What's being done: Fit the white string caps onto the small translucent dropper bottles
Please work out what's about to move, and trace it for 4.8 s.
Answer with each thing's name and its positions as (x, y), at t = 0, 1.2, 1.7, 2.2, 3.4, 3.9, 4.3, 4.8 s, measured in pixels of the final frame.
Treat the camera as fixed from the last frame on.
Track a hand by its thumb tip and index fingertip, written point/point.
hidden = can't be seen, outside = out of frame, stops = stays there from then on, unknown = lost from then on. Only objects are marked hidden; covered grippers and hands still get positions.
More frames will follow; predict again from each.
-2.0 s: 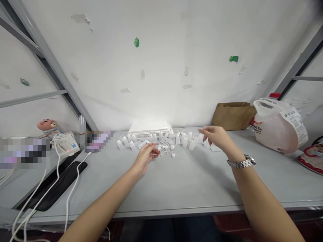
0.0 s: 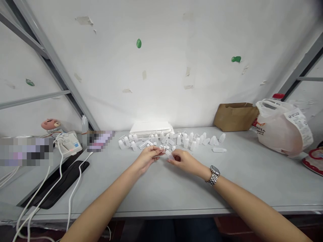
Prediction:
white string cap: (164, 152) (167, 150) (166, 150) (163, 151) (172, 149) (173, 150) (172, 151) (172, 154)
left hand: (164, 149)/(162, 151) (168, 153)/(167, 147) (167, 152)/(166, 148) (166, 154)/(163, 150) (170, 157)/(172, 151) (171, 157)/(173, 152) (169, 157)/(170, 146) (168, 159)/(170, 146)
right hand: (169, 160)/(177, 162) (167, 159)/(169, 162) (168, 157)/(167, 157) (174, 155)/(174, 154) (173, 149)/(172, 148) (174, 149)/(170, 148) (174, 151)/(170, 150) (176, 154)/(169, 156)

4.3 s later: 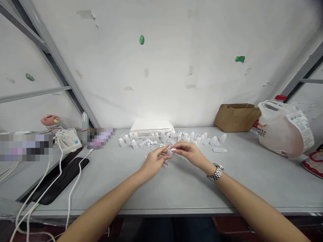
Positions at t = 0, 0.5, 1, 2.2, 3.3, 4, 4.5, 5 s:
small translucent dropper bottle: (169, 153) (169, 155) (167, 154) (166, 154) (167, 153) (161, 144) (163, 146) (165, 146)
white string cap: (173, 150) (173, 153) (173, 153) (172, 153) (172, 153) (179, 142) (173, 149) (175, 147)
left hand: (170, 156)/(171, 145) (169, 157)/(171, 145) (165, 156)/(169, 144) (166, 156)/(170, 147) (165, 154)/(172, 147) (163, 146)/(163, 140) (166, 149)/(165, 141) (166, 149)/(166, 142)
right hand: (175, 150)/(171, 149) (177, 153)/(170, 155) (175, 153)/(171, 153) (176, 153)/(173, 155) (172, 151)/(176, 159) (181, 139)/(177, 141) (174, 150)/(172, 148) (179, 143)/(173, 144)

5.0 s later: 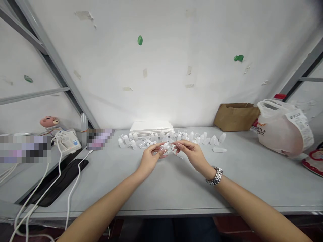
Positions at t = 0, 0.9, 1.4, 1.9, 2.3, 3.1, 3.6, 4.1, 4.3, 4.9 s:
small translucent dropper bottle: (165, 147) (169, 150) (169, 150) (169, 151) (170, 151) (170, 152) (165, 150) (164, 151) (166, 151) (191, 137)
white string cap: (174, 147) (174, 148) (174, 149) (174, 149) (174, 149) (174, 151) (172, 149) (171, 151) (171, 151) (193, 134)
left hand: (166, 150)/(165, 142) (170, 155)/(170, 146) (170, 155)/(170, 146) (170, 154)/(170, 146) (170, 155)/(170, 146) (171, 156)/(171, 147) (167, 153)/(168, 145) (164, 154)/(168, 145) (165, 155)/(169, 146) (162, 147)/(164, 143)
right hand: (178, 143)/(172, 145) (179, 143)/(177, 146) (178, 144)/(175, 146) (177, 144)/(175, 147) (178, 144)/(175, 147) (175, 146)/(173, 150) (176, 146)/(173, 146) (178, 150)/(175, 154) (178, 150)/(174, 154) (192, 132)/(191, 136)

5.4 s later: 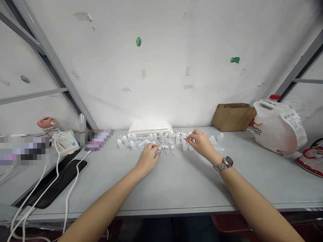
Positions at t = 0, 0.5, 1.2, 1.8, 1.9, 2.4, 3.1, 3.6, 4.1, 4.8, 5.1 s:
small translucent dropper bottle: hidden hidden hidden (216, 149) (216, 148) (179, 155) (172, 155) (173, 150) (167, 148) stops
white string cap: hidden hidden hidden hidden hidden hidden (147, 144) (151, 144) (160, 148) (162, 146) (162, 145)
left hand: (159, 152)/(161, 146) (158, 152)/(163, 149) (159, 151)/(163, 146) (159, 152)/(161, 147) (159, 151)/(161, 147) (153, 154)/(156, 153) (146, 150)/(147, 152) (153, 143)/(150, 144) (161, 148)/(160, 149) (163, 148)/(161, 143) (163, 148)/(162, 142)
right hand: (187, 138)/(186, 141) (185, 138)/(184, 141) (202, 129)/(200, 127) (208, 147)/(208, 149) (207, 149)/(206, 150) (180, 152)/(177, 151) (173, 151)/(172, 151) (175, 145)/(174, 145) (171, 148)/(171, 147) (167, 154)/(172, 153) (168, 153)/(172, 153)

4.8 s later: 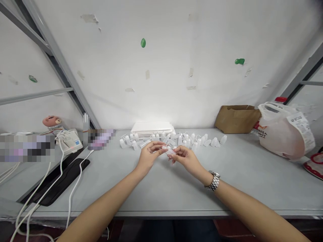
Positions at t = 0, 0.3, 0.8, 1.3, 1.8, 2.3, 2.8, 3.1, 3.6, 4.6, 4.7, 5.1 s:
left hand: (166, 149)/(163, 144) (166, 149)/(164, 143) (166, 149)/(167, 144) (165, 148)/(167, 148) (164, 145)/(168, 150) (163, 145)/(167, 147) (166, 149)/(169, 149) (168, 151)/(171, 150) (168, 152)/(167, 144) (164, 146)/(168, 145) (160, 143)/(168, 145) (163, 147)/(163, 151)
right hand: (170, 155)/(175, 154) (171, 155)/(175, 155) (171, 154)/(174, 156) (171, 155)/(174, 157) (173, 152)/(173, 160) (170, 154)/(172, 158) (170, 156)/(172, 159) (170, 157)/(174, 160) (172, 153)/(172, 152) (177, 153)/(176, 149) stops

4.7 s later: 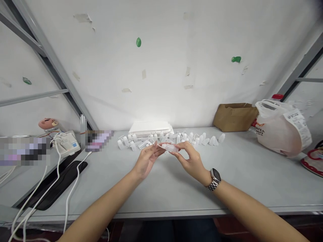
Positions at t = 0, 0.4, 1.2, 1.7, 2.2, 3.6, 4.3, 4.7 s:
white string cap: (161, 146) (160, 149) (164, 154) (165, 153) (164, 150) hidden hidden hidden
left hand: (157, 143)/(166, 145) (160, 147)/(161, 151) (161, 156)/(164, 159) (161, 155)/(163, 158) (165, 155)/(165, 151) (145, 135)/(146, 134) (148, 143)/(148, 144) (147, 140)/(148, 141)
right hand: (175, 153)/(174, 147) (175, 153)/(173, 147) (175, 158)/(169, 156) (172, 157)/(170, 156) (173, 151)/(171, 151) (179, 142)/(178, 151) (177, 145)/(177, 154) (172, 148)/(169, 155)

